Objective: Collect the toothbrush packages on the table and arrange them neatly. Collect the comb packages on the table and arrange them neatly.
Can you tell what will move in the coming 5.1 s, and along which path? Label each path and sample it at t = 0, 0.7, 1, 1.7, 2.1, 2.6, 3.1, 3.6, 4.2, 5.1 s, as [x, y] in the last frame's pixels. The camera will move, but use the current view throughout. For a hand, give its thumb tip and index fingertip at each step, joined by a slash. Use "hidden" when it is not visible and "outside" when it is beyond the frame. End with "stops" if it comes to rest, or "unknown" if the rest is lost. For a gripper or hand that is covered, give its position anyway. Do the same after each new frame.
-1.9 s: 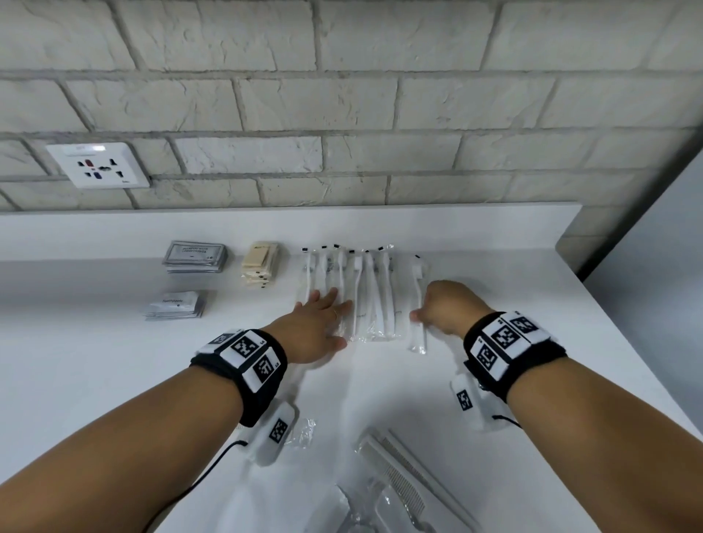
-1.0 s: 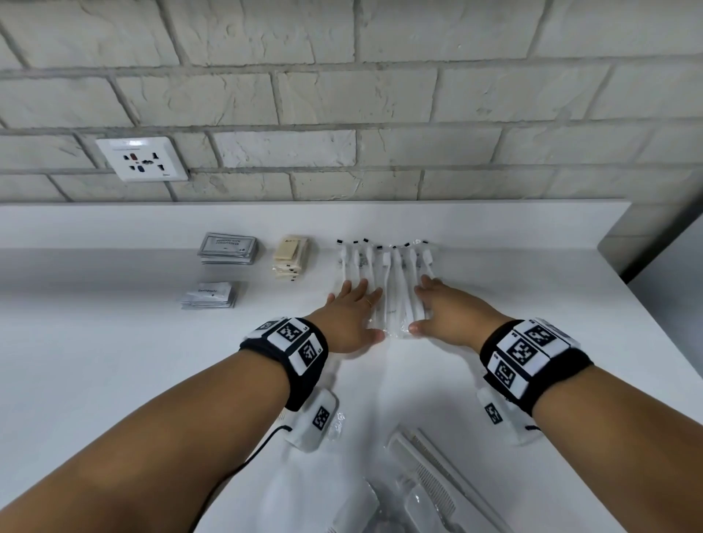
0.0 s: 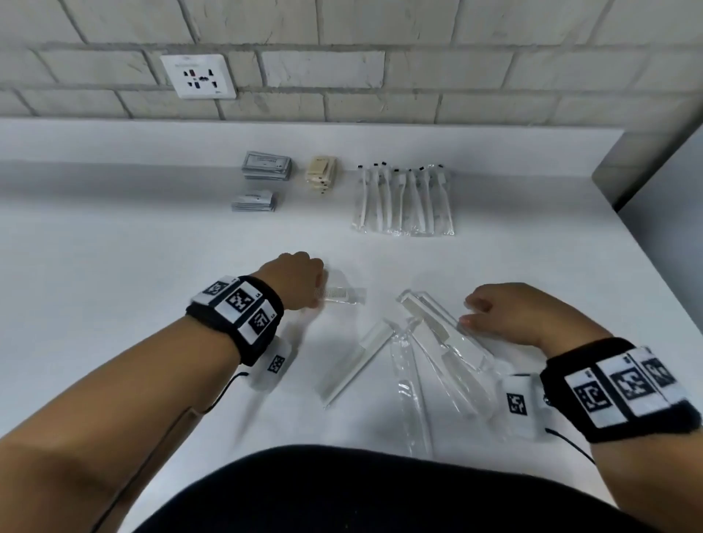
wrapped white comb: [330, 295] hidden hidden [411, 386] [406, 397] [436, 363] [440, 361] [500, 280] [503, 270] [496, 275]
wrapped white comb: [358, 360] [353, 348] [359, 344] hidden hidden hidden hidden hidden [525, 261] [525, 258]
wrapped white comb: [411, 390] [411, 390] [411, 390] [399, 406] hidden hidden hidden hidden hidden hidden
wrapped white comb: [456, 327] [444, 316] [462, 299] [455, 329] [448, 328] [461, 327] [490, 328] [584, 287] [612, 274] hidden
left hand: [315, 303]/[312, 286] [361, 357]/[338, 327] [367, 370]/[342, 361] [393, 422]/[422, 375] [394, 421]/[398, 387] [421, 381]/[424, 350] [426, 374]/[420, 349] [517, 281]/[499, 279] [495, 246]/[485, 245] [518, 258]/[506, 237]
right hand: [458, 321]/[467, 307] [448, 334]/[466, 327] [488, 313]/[476, 295] [464, 393]/[479, 359] [471, 359]/[471, 357] [474, 357]/[483, 338] [484, 347]/[491, 347] [563, 304]/[564, 302] [556, 240]/[550, 229] [548, 245]/[516, 233]

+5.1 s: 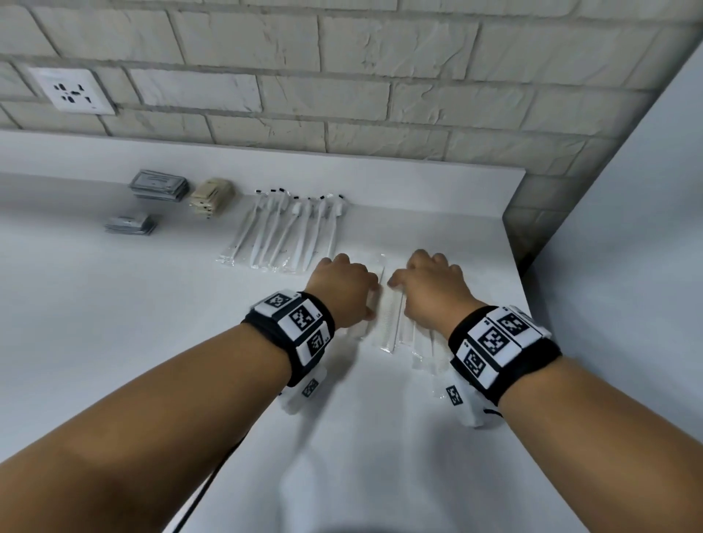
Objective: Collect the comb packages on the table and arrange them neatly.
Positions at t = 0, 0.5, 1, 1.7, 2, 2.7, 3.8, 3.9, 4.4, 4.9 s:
wrapped white comb: [357, 324] [369, 240] [372, 230] [371, 238] [370, 239] [368, 240] [367, 255] stops
wrapped white comb: [389, 308] [387, 312] [375, 303] [406, 240] [395, 229] [380, 231] [390, 228] stops
wrapped white comb: hidden [409, 329] [409, 329] [409, 329] [409, 329] [409, 329] [405, 316] [405, 316] [424, 232] [403, 236]
left hand: [379, 307]/[378, 281] [379, 258]/[374, 232] [381, 248]/[381, 214] [372, 256]/[367, 221] [373, 257]/[365, 225] [371, 259]/[368, 227] [384, 250]/[381, 228] [385, 250]/[381, 230] [386, 247]/[382, 225] [392, 253]/[391, 225]
right hand: [415, 295]/[389, 277] [403, 307]/[387, 290] [393, 303]/[384, 288] [405, 248]/[387, 226] [396, 253]/[391, 224] [389, 255]/[387, 225] [434, 284]/[418, 289] [432, 286]/[418, 290] [443, 215]/[432, 212] [397, 245]/[410, 224]

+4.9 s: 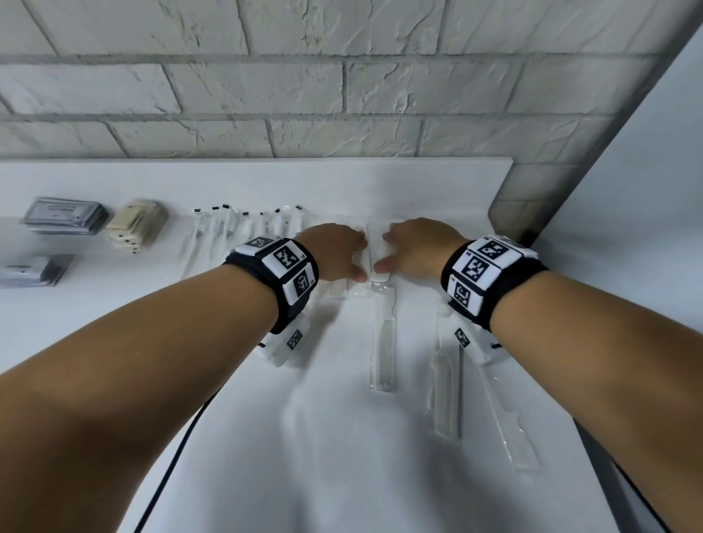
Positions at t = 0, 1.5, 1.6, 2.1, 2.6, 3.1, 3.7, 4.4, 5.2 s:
wrapped white comb: [379, 253] [415, 268] [415, 268] [427, 260] [397, 272] [409, 287] stops
wrapped white comb: [383, 337] [379, 249] [418, 212] [435, 268] [415, 266] stops
wrapped white comb: [506, 412] [506, 412] [506, 412] [506, 412] [506, 412] [506, 412] [521, 344] [459, 273] [448, 270]
left hand: [368, 274]/[363, 238] [358, 246]/[358, 229] [372, 241]/[369, 222] [426, 278]/[386, 251] [397, 281]/[394, 239] [403, 271]/[395, 235] [415, 273]/[407, 242] [425, 278]/[416, 242] [428, 269]/[416, 240]
right hand: [374, 264]/[385, 234] [401, 263]/[403, 241] [424, 224]/[432, 201] [435, 253]/[421, 242] [418, 276]/[411, 241] [448, 287]/[465, 276] [495, 317]/[501, 319] [451, 282]/[434, 249] [448, 281]/[424, 264]

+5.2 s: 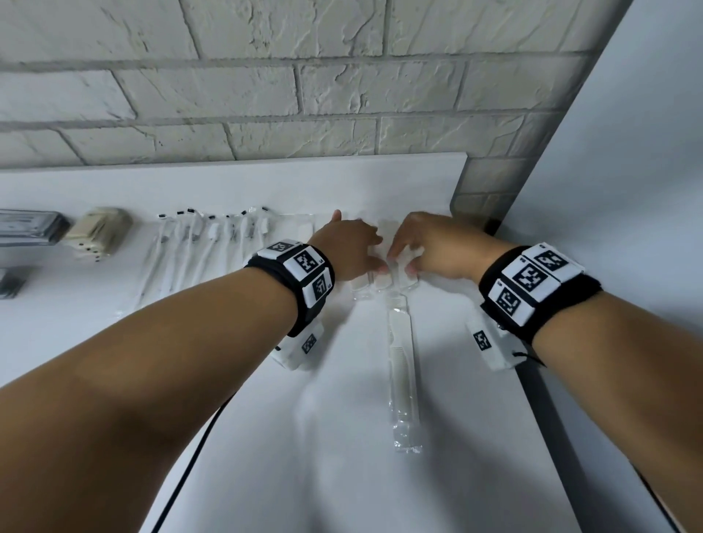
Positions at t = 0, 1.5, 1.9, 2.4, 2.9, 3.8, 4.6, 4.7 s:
wrapped white comb: [403, 363] [427, 256] stops
wrapped white comb: [403, 374] [403, 374] [403, 374] [421, 353] [464, 270] [456, 263] hidden hidden
left hand: [390, 263]/[380, 236] [413, 271]/[406, 239] [414, 269]/[405, 236] [384, 248]/[380, 227] [388, 240]/[387, 224] [438, 268]/[428, 238] [391, 277]/[381, 255] [390, 280]/[382, 254]
right hand: [409, 273]/[386, 257] [434, 266]/[425, 244] [428, 262]/[423, 235] [398, 347]/[425, 332] [455, 246]/[461, 232] [459, 269]/[440, 234] [401, 276]/[398, 259] [401, 276]/[400, 261]

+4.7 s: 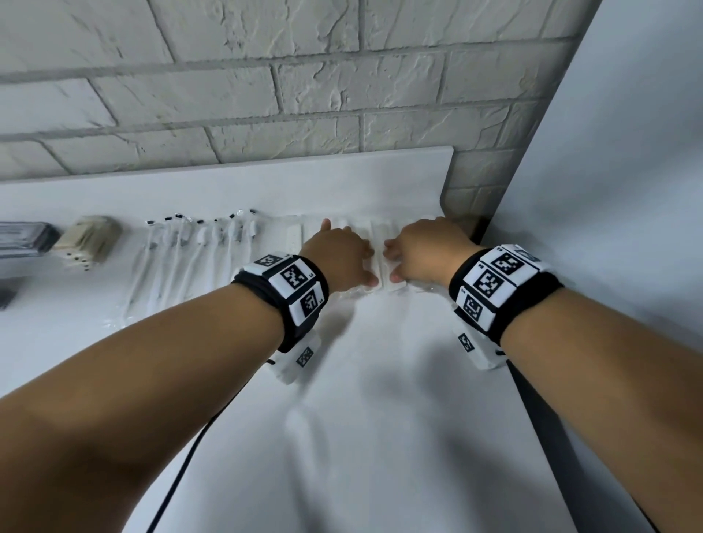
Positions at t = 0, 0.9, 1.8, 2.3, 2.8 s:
left hand: [379, 279]/[371, 252] [328, 277]/[324, 253] [304, 278]/[307, 249] stops
right hand: [391, 274]/[390, 259] [346, 277]/[350, 264] [434, 251]/[426, 225] [444, 272]/[434, 245] [443, 271]/[433, 244]

